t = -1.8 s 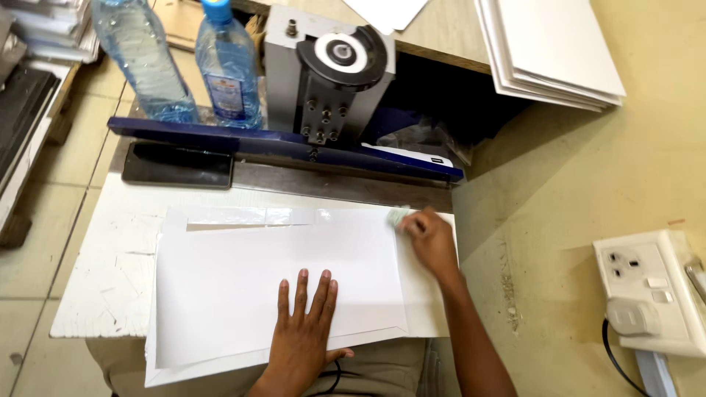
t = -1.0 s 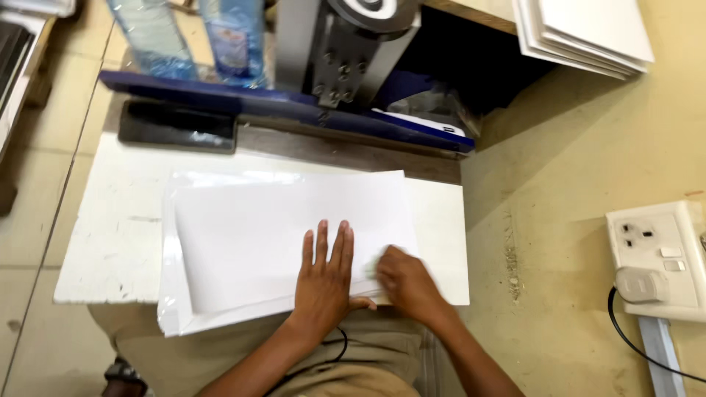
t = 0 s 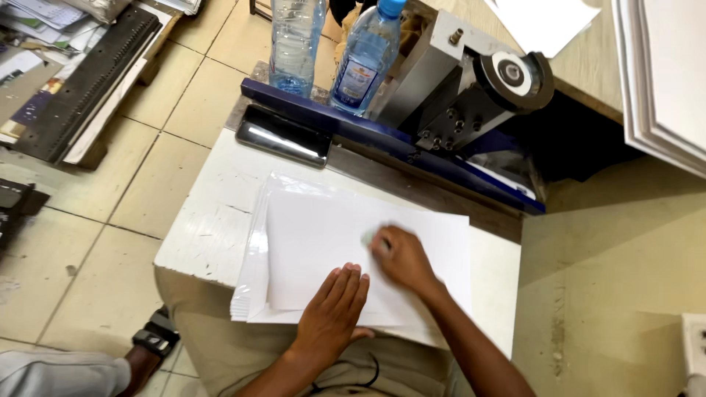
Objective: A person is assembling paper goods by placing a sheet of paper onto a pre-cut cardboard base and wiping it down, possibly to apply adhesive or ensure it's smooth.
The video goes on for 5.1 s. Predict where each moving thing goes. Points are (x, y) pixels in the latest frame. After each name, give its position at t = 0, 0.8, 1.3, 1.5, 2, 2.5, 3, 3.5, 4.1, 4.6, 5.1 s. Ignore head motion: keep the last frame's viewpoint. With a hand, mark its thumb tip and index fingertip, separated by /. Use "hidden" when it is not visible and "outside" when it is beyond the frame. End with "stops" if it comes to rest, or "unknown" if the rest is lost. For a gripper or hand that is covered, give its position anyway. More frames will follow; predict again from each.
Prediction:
crumpled pale green cloth: (370, 237) (227, 274) (235, 293) (239, 300) (270, 263) (342, 238) (320, 265) (286, 282) (374, 288) (352, 289) hidden
left hand: (371, 340)/(365, 276) (373, 322)/(362, 285) (376, 322)/(366, 280) (380, 327)/(369, 272) (374, 332)/(364, 291) (373, 334)/(364, 271) (298, 323)/(273, 250) (286, 321)/(266, 254) (350, 337)/(328, 255) (343, 337)/(325, 255) (344, 335)/(325, 255)
right hand: (371, 247)/(374, 253) (246, 276)/(240, 285) (255, 259)/(245, 267) (259, 292)/(255, 299) (275, 278)/(275, 279) (343, 244)/(342, 245) (318, 280)/(317, 275) (287, 311)/(294, 311) (373, 294)/(375, 278) (356, 288)/(364, 295) (354, 280)/(361, 289)

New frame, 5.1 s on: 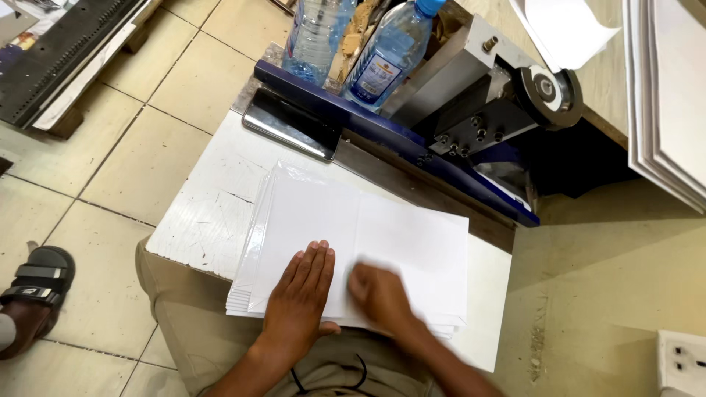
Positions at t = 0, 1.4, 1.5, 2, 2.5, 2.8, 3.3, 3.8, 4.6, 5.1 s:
crumpled pale green cloth: hidden hidden (380, 311) (397, 274) (400, 305) (412, 279) (431, 241) (447, 207) hidden hidden
cover board lined with white paper: (355, 249) (355, 249) (355, 249) (355, 249) (355, 249) (355, 249) (355, 249) (355, 249) (355, 249) (372, 256)
left hand: (338, 330)/(330, 248) (340, 330)/(331, 251) (341, 329)/(332, 252) (340, 330)/(330, 248) (341, 329)/(332, 249) (342, 327)/(332, 249) (338, 327)/(333, 246) (334, 325)/(329, 246) (339, 324)/(325, 249) (332, 302)/(314, 239)
right hand: (355, 275)/(362, 285) (378, 267)/(385, 281) (385, 309)/(392, 320) (401, 267)/(405, 281) (405, 300)/(408, 315) (439, 294)/(435, 301) (368, 198)/(357, 194) (448, 211)/(441, 208) (263, 268)/(268, 260) (468, 248)/(462, 239)

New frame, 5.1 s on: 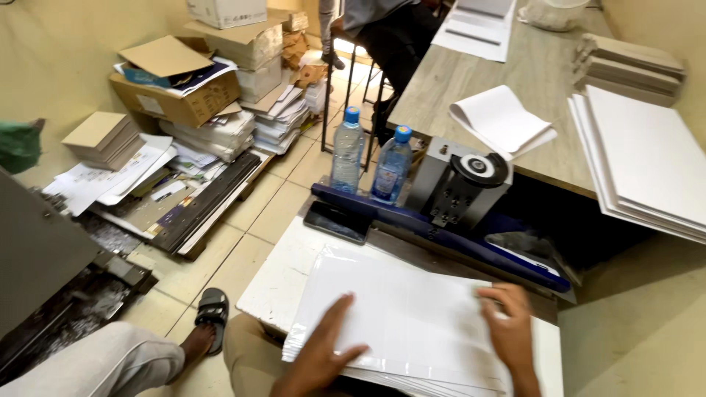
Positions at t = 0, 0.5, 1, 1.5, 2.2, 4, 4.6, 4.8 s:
crumpled pale green cloth: hidden (528, 340) (535, 334) (525, 346) (478, 389) hidden (539, 362) (539, 362)
cover board lined with white paper: (399, 318) (390, 320) (398, 322) (381, 313) (377, 316) (405, 294) (670, 168) (664, 166)
white paper sheet: (502, 119) (502, 119) (502, 119) (502, 119) (502, 119) (502, 119) (502, 119) (516, 105)
left hand: (363, 349)/(348, 297) (305, 334)/(283, 326) (296, 336)/(285, 320) (383, 345)/(386, 339) (440, 372)/(438, 354) unknown
right hand: (480, 303)/(474, 296) (536, 342)/(532, 328) (496, 317)/(516, 349) (529, 340)/(521, 337) outside (559, 356)/(537, 332) outside outside/(696, 265)

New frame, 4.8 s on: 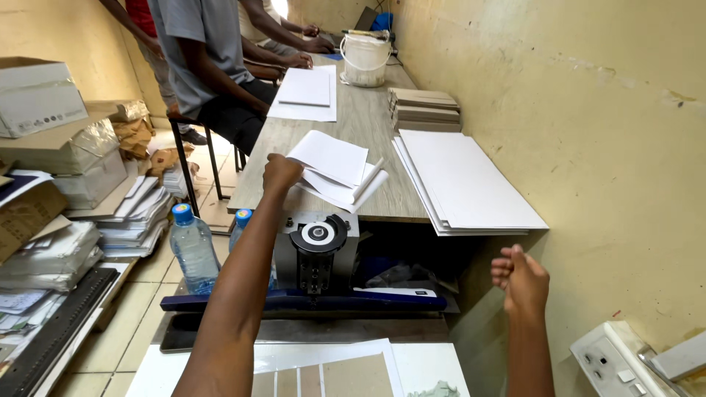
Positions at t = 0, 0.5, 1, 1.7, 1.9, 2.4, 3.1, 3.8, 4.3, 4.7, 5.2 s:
white paper sheet: (333, 165) (346, 147) (304, 302) outside (344, 392) outside outside outside outside outside outside
left hand: (296, 167)/(277, 161) (308, 112)/(283, 96) (205, 360)/(179, 315) unknown
right hand: (519, 249)/(506, 254) (464, 294)/(452, 295) (382, 278)/(374, 277) (356, 379)/(362, 383) outside/(336, 386) outside (385, 348)/(390, 360) (387, 353)/(388, 361) (402, 362)/(409, 354) (404, 367)/(407, 366) (423, 369)/(424, 370)

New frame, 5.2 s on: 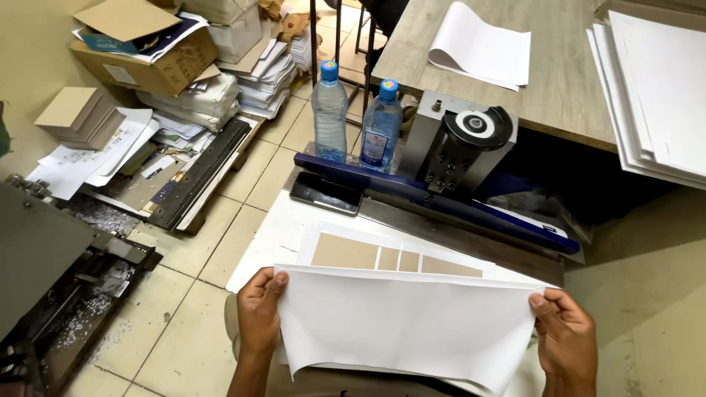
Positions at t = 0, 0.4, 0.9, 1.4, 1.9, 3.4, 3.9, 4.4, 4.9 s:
crumpled pale green cloth: (529, 326) (529, 326) (529, 326) (529, 326) (513, 330) (427, 341) (376, 341) (425, 314) (237, 324)
white paper sheet: (403, 325) (397, 330) (401, 325) (376, 301) (378, 302) (374, 305) (379, 304) (379, 292) (372, 293)
left hand: (283, 273)/(287, 286) (281, 274)/(284, 286) (289, 269)/(288, 280) (427, 321)/(413, 269) (427, 324)/(407, 268) (401, 290)/(392, 263) (387, 274)/(392, 261) (425, 318)/(410, 267) (431, 358)/(424, 311)
right hand: (535, 297)/(534, 298) (527, 299)/(529, 300) (520, 293)/(520, 297) (471, 276)/(496, 271) (513, 340)/(517, 327) (435, 360)/(427, 362) (389, 355)/(385, 356) (449, 321)/(447, 317) (265, 332)/(273, 337)

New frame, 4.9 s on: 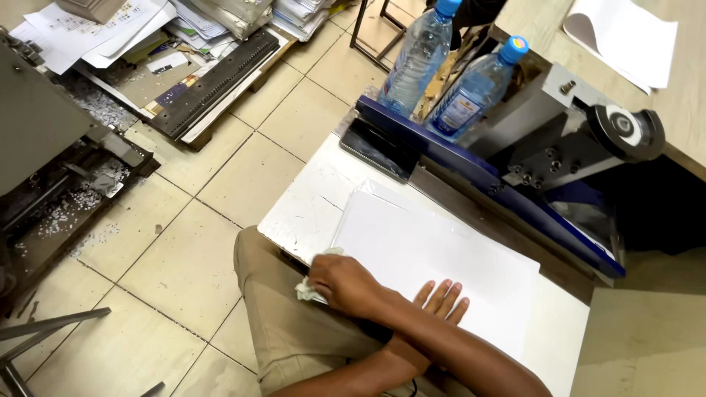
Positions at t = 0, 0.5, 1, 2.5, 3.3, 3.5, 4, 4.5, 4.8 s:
crumpled pale green cloth: (310, 285) (316, 281) (303, 283) (422, 281) (422, 223) (401, 324) (442, 235) (441, 236) hidden
left hand: (461, 346)/(467, 301) (461, 340)/(464, 299) (459, 339)/(463, 300) (376, 326)/(387, 266) (361, 294)/(388, 263) (367, 292)/(386, 265) (364, 293)/(387, 264) (365, 298)/(389, 264) (379, 303)/(390, 263)
right hand: (309, 287)/(316, 293) (329, 291)/(324, 294) (314, 275)/(314, 281) (406, 299)/(404, 293) (430, 238)/(428, 246) (395, 341)/(397, 348) (453, 240)/(451, 249) (450, 244)/(445, 249) (448, 249)/(444, 255)

